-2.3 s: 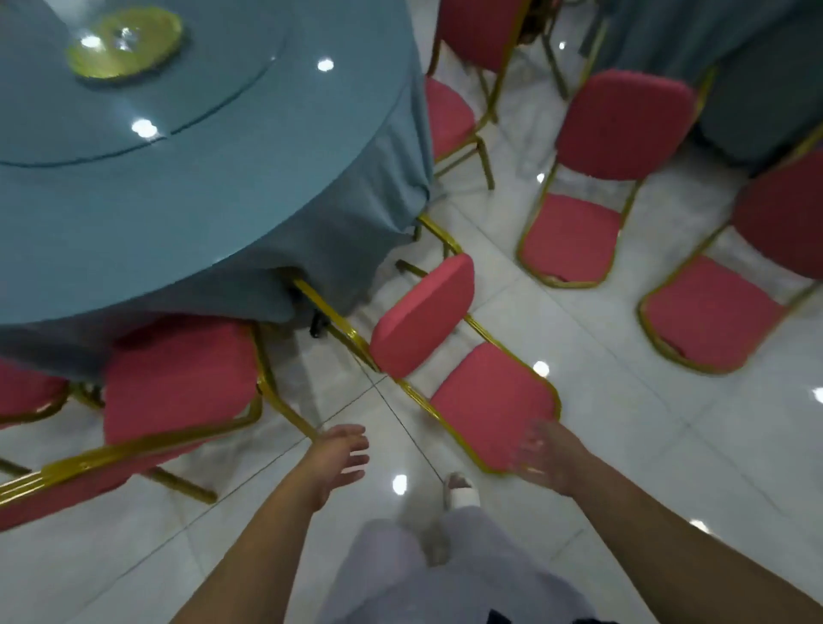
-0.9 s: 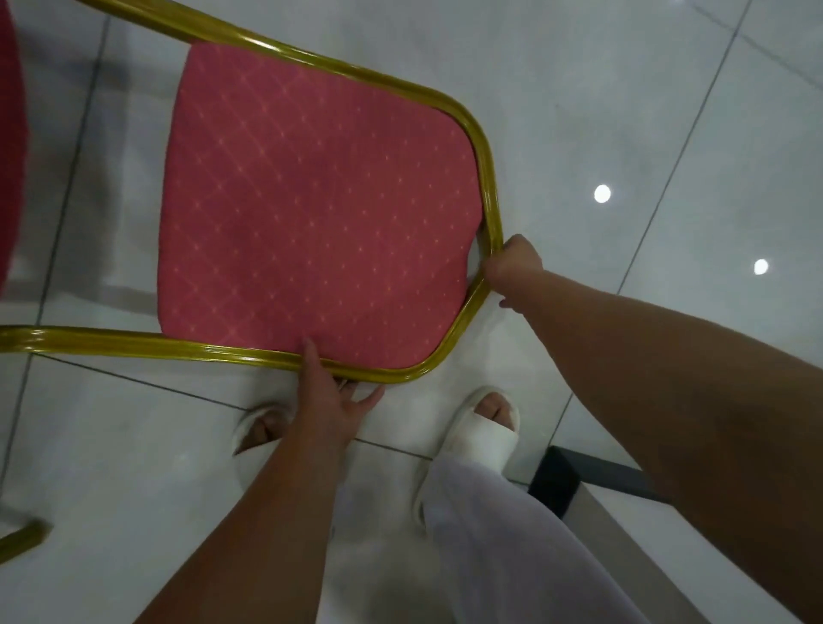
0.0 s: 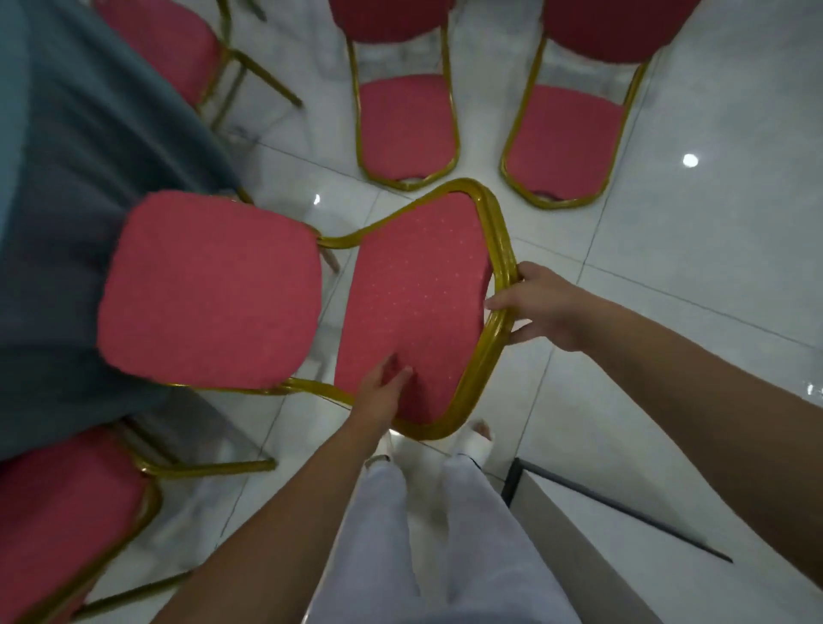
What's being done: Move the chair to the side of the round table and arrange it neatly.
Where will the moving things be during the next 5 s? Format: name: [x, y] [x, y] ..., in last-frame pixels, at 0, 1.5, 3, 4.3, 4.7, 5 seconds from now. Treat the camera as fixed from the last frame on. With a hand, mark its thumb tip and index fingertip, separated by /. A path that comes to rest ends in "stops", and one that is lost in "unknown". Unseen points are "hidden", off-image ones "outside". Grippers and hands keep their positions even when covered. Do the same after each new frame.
red banquet chair with gold frame: [315, 309] [150, 310] outside stops
red banquet chair with gold frame: [585, 90] [585, 90] [585, 90] [573, 132] outside outside
left hand: [409, 369]/[392, 348] [207, 448]/[206, 400] [558, 21]/[557, 25] [527, 133]/[518, 148] [609, 14]/[600, 32] outside
right hand: [484, 306]/[489, 288] [221, 243]/[182, 215] outside [616, 150]/[623, 164] [765, 22]/[771, 41] outside

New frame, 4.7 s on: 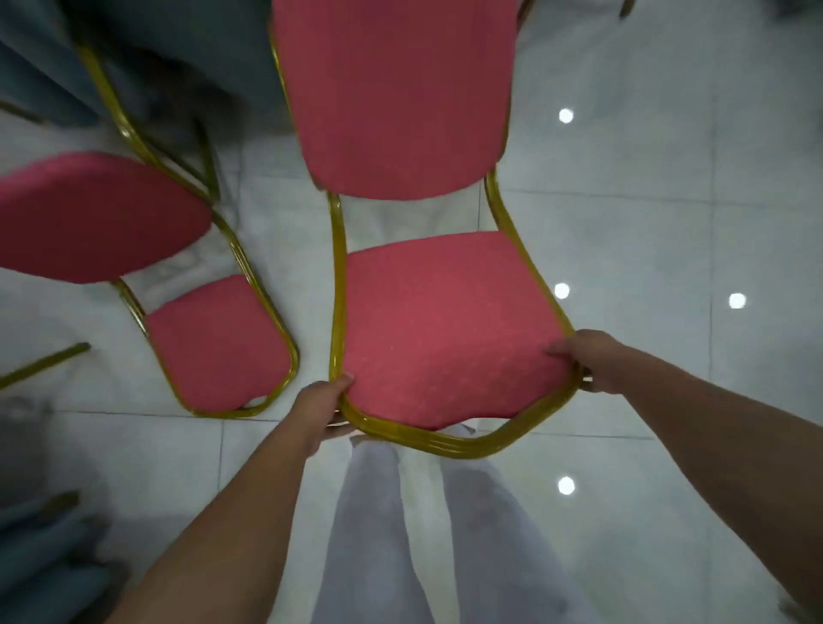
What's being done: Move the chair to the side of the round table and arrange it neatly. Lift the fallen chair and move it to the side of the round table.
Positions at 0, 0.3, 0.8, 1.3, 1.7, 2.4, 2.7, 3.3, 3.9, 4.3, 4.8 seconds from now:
red banquet chair with gold frame: [418, 238] [432, 115] [409, 35] [409, 35] [409, 35] [409, 35] [409, 35] [409, 35] hidden hidden hidden
red banquet chair with gold frame: [167, 277] [167, 277] [167, 277] [167, 277] [167, 277] [179, 305] [72, 276] outside outside hidden hidden
left hand: [352, 375]/[352, 390] [328, 266]/[328, 285] [198, 479]/[204, 467] outside [139, 480]/[136, 479] [174, 417]/[181, 415] [54, 440]/[64, 435] outside outside outside outside
right hand: [539, 348]/[555, 350] [646, 175]/[656, 177] [378, 291]/[389, 286] [206, 429]/[227, 420] [193, 386]/[215, 379] [255, 339]/[271, 348] [205, 340]/[228, 346] outside outside outside outside

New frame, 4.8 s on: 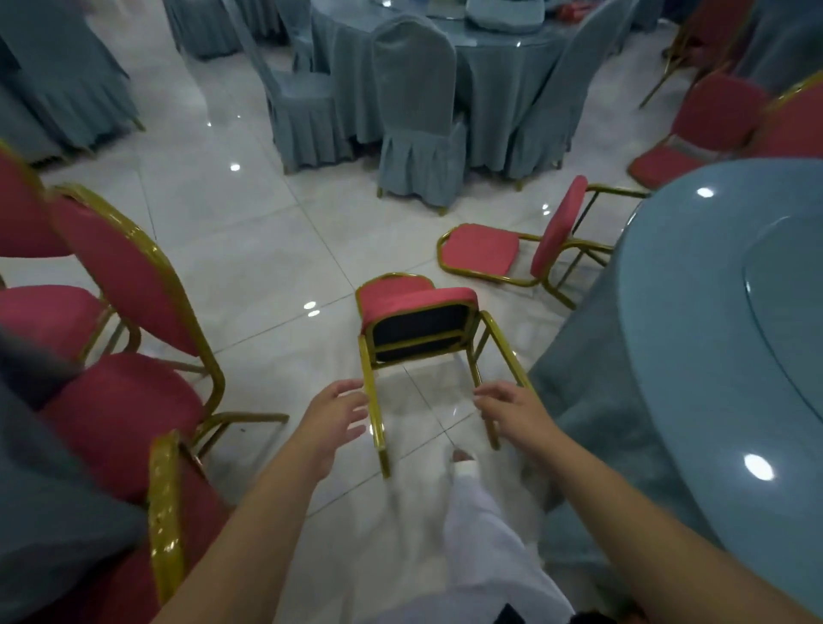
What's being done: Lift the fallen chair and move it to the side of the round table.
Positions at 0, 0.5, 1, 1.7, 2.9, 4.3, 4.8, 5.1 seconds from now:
red banquet chair with gold frame: [418, 322] [418, 322] [417, 332] [417, 341] [377, 282] [369, 287] stops
left hand: [367, 392]/[365, 384] [361, 318]/[357, 328] [374, 300]/[374, 318] [383, 309]/[378, 326] [343, 274]/[334, 273] [420, 244]/[414, 249] [446, 207]/[446, 213] [500, 182]/[502, 180]
right hand: [475, 398]/[470, 392] [490, 287]/[491, 287] [468, 285]/[482, 294] [457, 296]/[467, 299] [436, 245]/[447, 256] [511, 218]/[510, 227] [540, 191]/[537, 202] [569, 179]/[569, 186]

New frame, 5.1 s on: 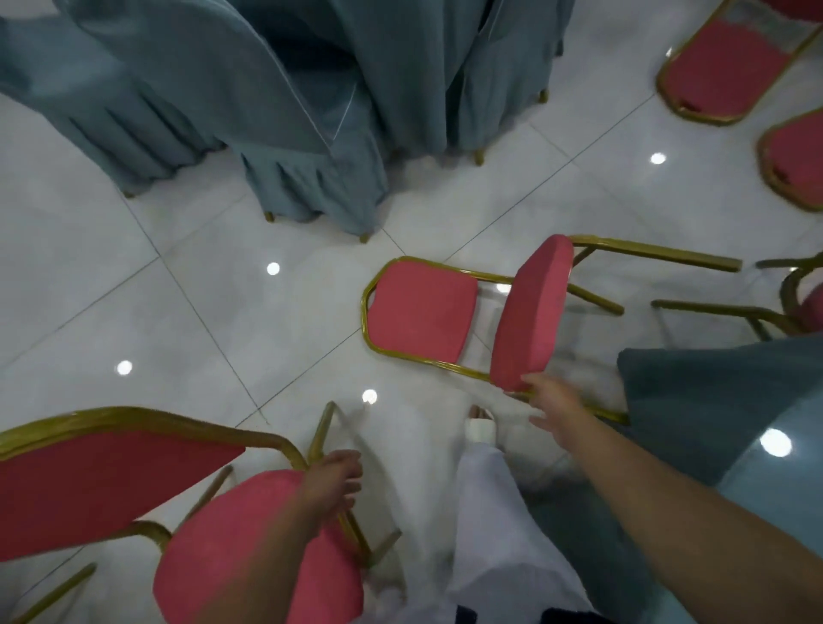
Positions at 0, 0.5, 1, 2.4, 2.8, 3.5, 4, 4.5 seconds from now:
red banquet chair with gold frame: [502, 319] [502, 319] [506, 325] [497, 195] [482, 199] [417, 246] [420, 274] [421, 279]
left hand: [361, 472]/[364, 468] [469, 366]/[472, 365] [523, 335]/[531, 350] [530, 285]/[499, 282] [485, 308]/[468, 292] [355, 358]/[345, 335] [350, 360]/[345, 351] [370, 270]/[361, 295]
right hand: [519, 376]/[522, 378] [550, 310]/[585, 307] [541, 271]/[574, 249] [551, 315]/[559, 310] [546, 316]/[555, 314] [492, 329]/[493, 323] [497, 298]/[499, 298] [472, 249]/[488, 267]

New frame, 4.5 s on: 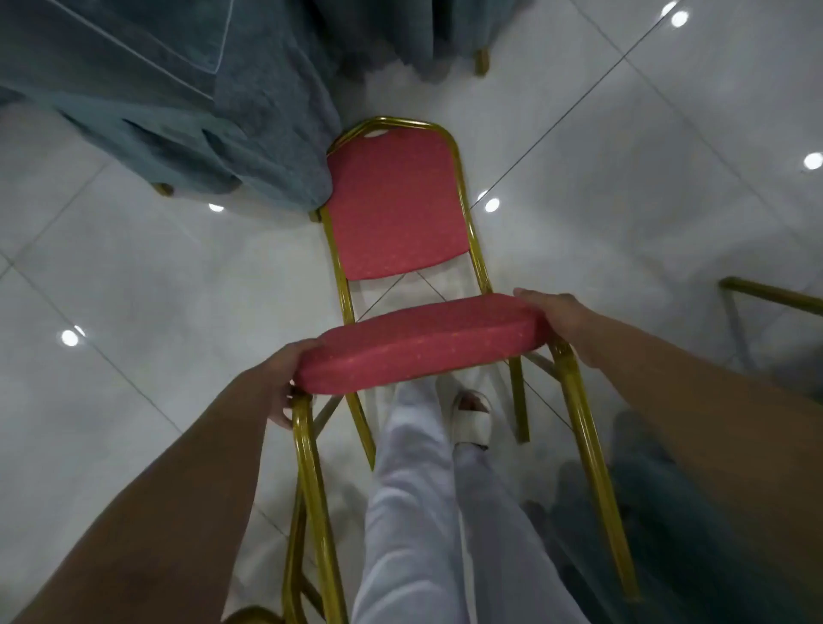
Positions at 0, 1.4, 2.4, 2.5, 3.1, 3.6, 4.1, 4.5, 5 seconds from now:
red banquet chair with gold frame: [414, 315] [740, 84] outside outside outside outside hidden hidden hidden
left hand: [329, 347]/[321, 382] [595, 78]/[552, 32] [564, 307]/[560, 224] [666, 117]/[658, 26] outside unknown
right hand: [509, 297]/[529, 312] outside outside outside unknown

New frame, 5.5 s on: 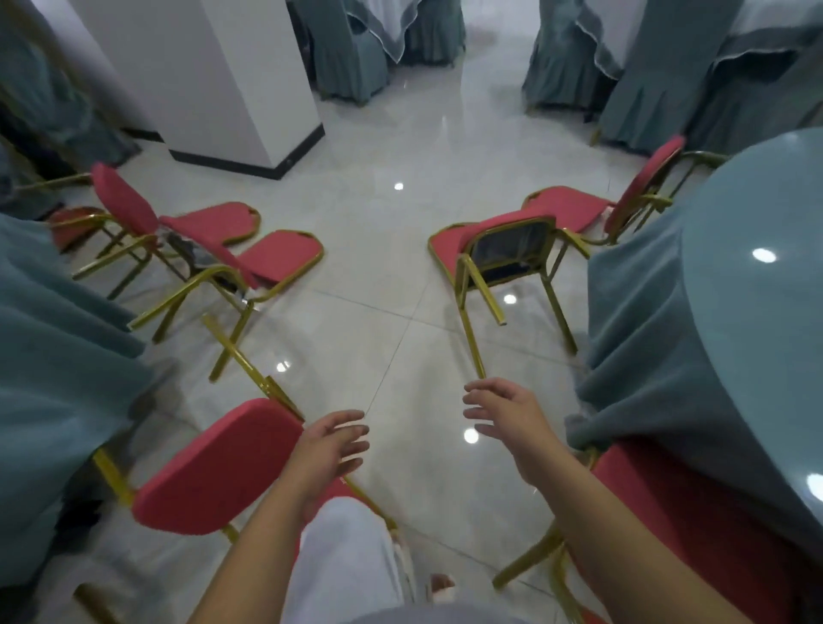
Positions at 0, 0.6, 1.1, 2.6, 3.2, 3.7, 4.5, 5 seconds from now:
red banquet chair with gold frame: [502, 251] [502, 251] [502, 251] [498, 238] [489, 198] [499, 163] [523, 192] [523, 192]
left hand: [361, 433]/[367, 418] [382, 218]/[388, 217] [453, 207]/[455, 209] [479, 239]/[474, 254] [463, 203]/[457, 216] [472, 175]/[457, 187] [481, 161]/[475, 163] [440, 145]/[439, 145]
right hand: [472, 394]/[463, 391] [478, 209]/[473, 207] [549, 183]/[546, 186] [535, 227]/[542, 235] [525, 187]/[534, 196] [540, 163]/[550, 166] [532, 143]/[536, 142] [477, 126]/[478, 128]

